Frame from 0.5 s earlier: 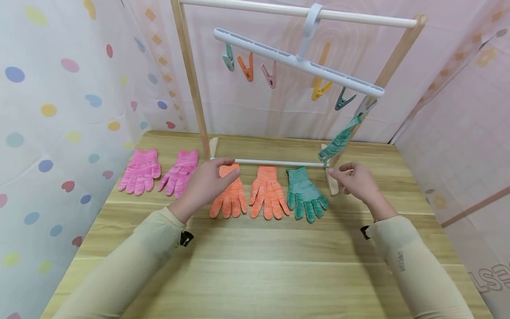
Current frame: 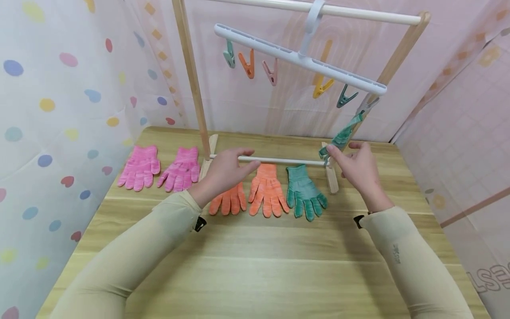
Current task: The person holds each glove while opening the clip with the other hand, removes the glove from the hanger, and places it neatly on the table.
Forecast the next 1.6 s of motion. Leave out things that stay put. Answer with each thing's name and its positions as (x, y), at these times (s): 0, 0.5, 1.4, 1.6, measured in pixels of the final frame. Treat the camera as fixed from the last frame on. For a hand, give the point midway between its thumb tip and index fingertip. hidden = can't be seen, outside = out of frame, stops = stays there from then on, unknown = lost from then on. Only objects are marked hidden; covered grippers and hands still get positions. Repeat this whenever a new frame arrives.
green knit glove: (344, 136) (347, 134) (339, 147) (336, 148)
left hand: (247, 158) (267, 154) (319, 129) (332, 121)
right hand: (327, 144) (332, 132) (326, 148) (323, 148)

